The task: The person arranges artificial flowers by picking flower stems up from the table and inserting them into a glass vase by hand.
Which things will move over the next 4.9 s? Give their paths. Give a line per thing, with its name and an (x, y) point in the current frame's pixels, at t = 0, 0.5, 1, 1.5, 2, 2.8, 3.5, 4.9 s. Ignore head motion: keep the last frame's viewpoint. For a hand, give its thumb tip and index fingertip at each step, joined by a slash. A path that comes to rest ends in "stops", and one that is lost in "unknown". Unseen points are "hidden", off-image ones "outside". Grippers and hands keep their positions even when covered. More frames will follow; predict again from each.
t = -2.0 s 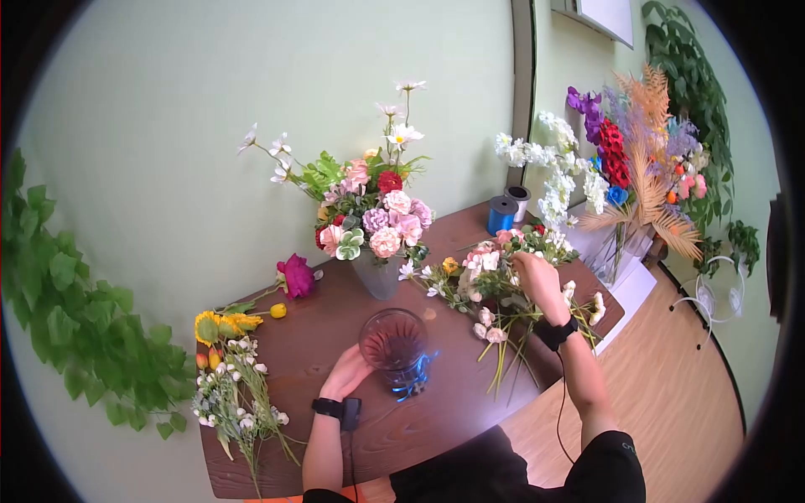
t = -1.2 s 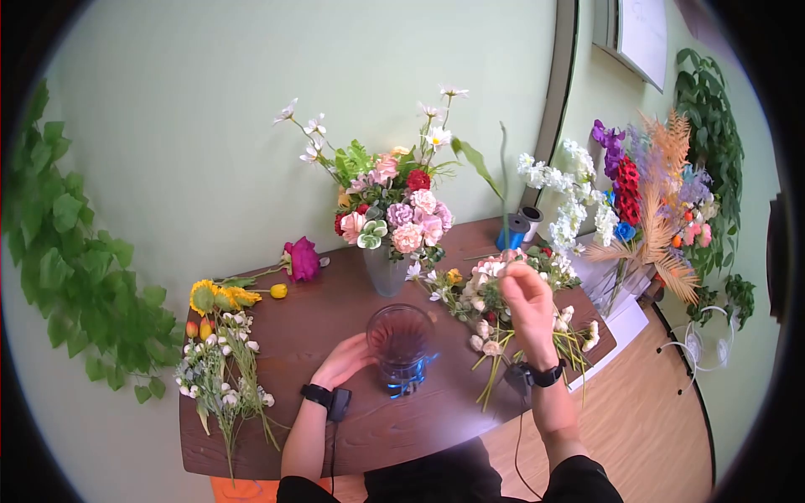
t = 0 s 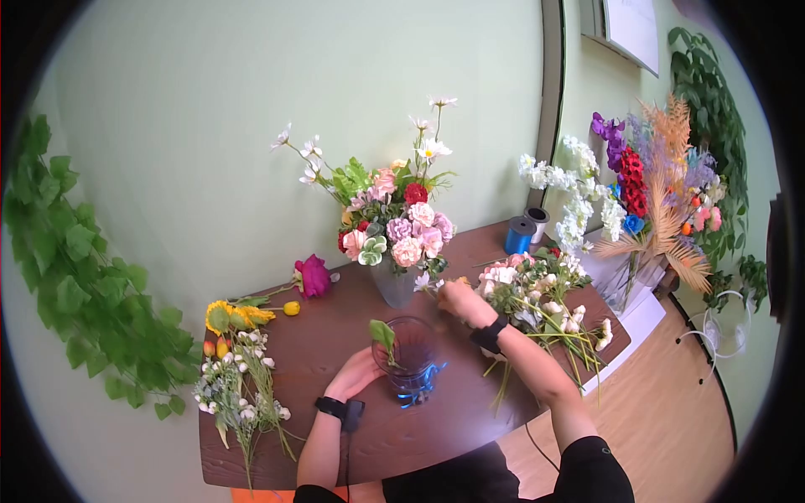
white daisy spray: (434, 287) (443, 299) (452, 280) (510, 242) (602, 252) (618, 295) (567, 268) (312, 383)
right hand: (439, 302)/(442, 297) (448, 302)/(448, 298) (468, 289)/(464, 283) (534, 239)/(527, 235) (608, 265)/(614, 247) (654, 275)/(660, 263) (595, 255)/(584, 231) (428, 339)/(421, 334)

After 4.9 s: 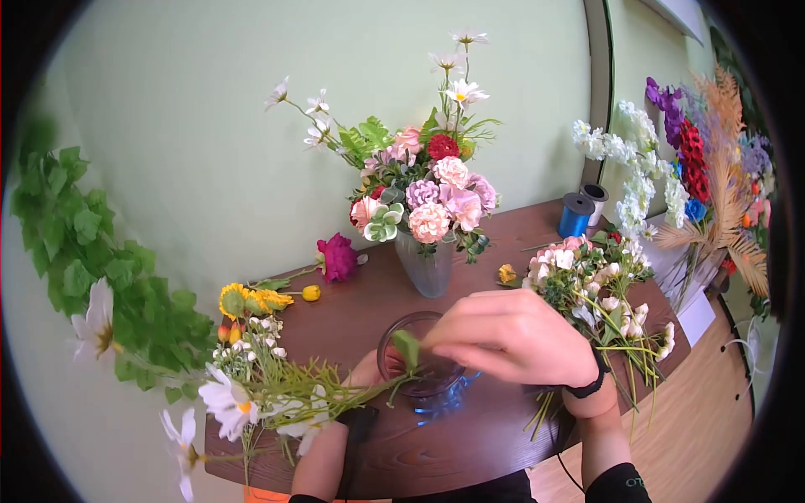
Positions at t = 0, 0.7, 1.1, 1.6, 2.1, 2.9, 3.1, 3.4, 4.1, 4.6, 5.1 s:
left hand: (397, 351)/(411, 351) (391, 349)/(403, 344) (405, 354)/(415, 347) (388, 343)/(402, 339) (386, 343)/(402, 337) (402, 359)/(413, 347) (399, 358)/(410, 346) stops
right hand: (450, 350)/(441, 341) (489, 351)/(478, 337) (511, 352)/(495, 342) (560, 393)/(542, 384) (508, 318)/(506, 305) (513, 299)/(510, 285) (511, 301)/(507, 286) (511, 302)/(509, 292) (501, 311)/(521, 319) (499, 319)/(517, 322) (501, 326)/(515, 320)

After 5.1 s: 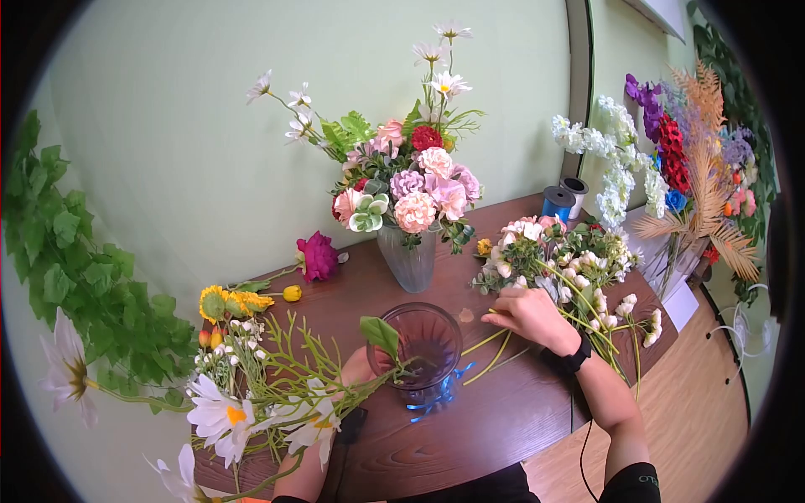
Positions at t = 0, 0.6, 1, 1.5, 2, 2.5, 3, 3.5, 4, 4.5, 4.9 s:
right hand: (488, 317)/(502, 311) (497, 293)/(516, 303) (495, 295)/(510, 305) (497, 305)/(512, 313) (494, 306)/(506, 316) (487, 317)/(500, 322) (485, 325)/(497, 327) stops

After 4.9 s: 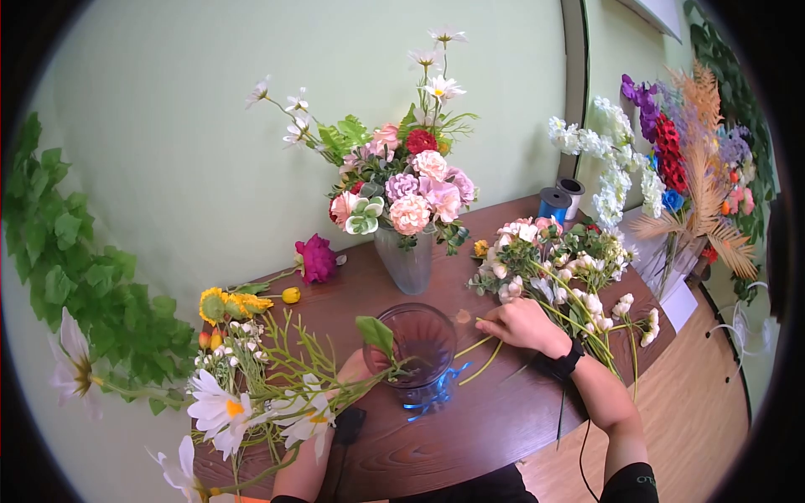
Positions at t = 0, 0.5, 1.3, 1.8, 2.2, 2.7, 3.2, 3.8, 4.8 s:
white rose stem: hidden hidden (501, 264) (514, 215) (610, 153) (755, 263) (530, 225) (448, 270) (335, 329)
right hand: (481, 325)/(494, 326) (496, 303)/(503, 308) (539, 270)/(541, 261) (535, 258)/(535, 253) (593, 222)/(580, 213) (697, 266)/(677, 244) (470, 295)/(464, 294) (434, 338)/(429, 329) (425, 328)/(427, 322)

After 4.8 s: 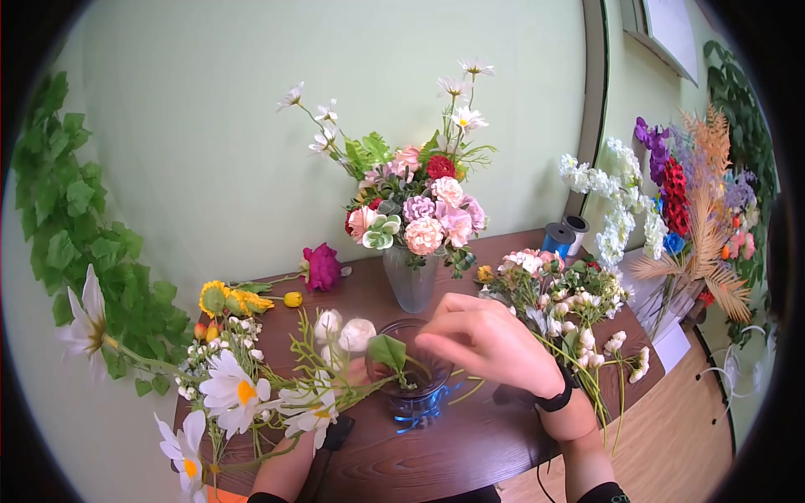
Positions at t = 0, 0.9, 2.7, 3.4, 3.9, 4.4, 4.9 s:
left hand: (365, 350)/(376, 353) (368, 354)/(379, 356) (378, 367)/(390, 364) (384, 365)/(396, 359) (370, 368)/(382, 363) (353, 360)/(369, 356) (337, 357)/(356, 352)
right hand: (428, 343)/(431, 338) (434, 340)/(435, 338) (417, 354)/(420, 351) (415, 364)/(419, 361) (485, 301)/(485, 298) (551, 283)/(556, 275) (528, 295)/(534, 292)

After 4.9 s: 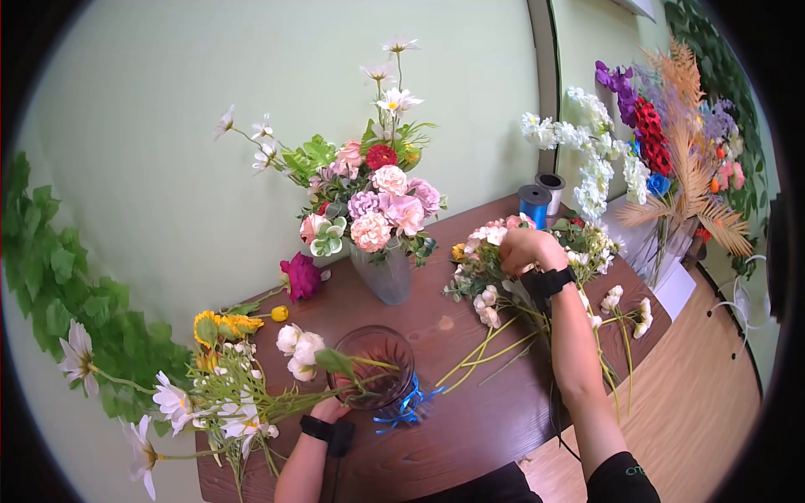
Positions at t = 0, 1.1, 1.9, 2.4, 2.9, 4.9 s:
pale pink rose stem: (487, 306) (496, 280) (445, 333) (471, 236) (626, 149) (402, 368)
left hand: (333, 361)/(350, 353) (349, 351)/(371, 339) (349, 360)/(367, 353) unknown
right hand: (510, 266)/(516, 261) (506, 232)/(507, 232) (454, 355)/(452, 348) (473, 236)/(468, 223) (664, 177)/(639, 138) (545, 267)/(539, 248)

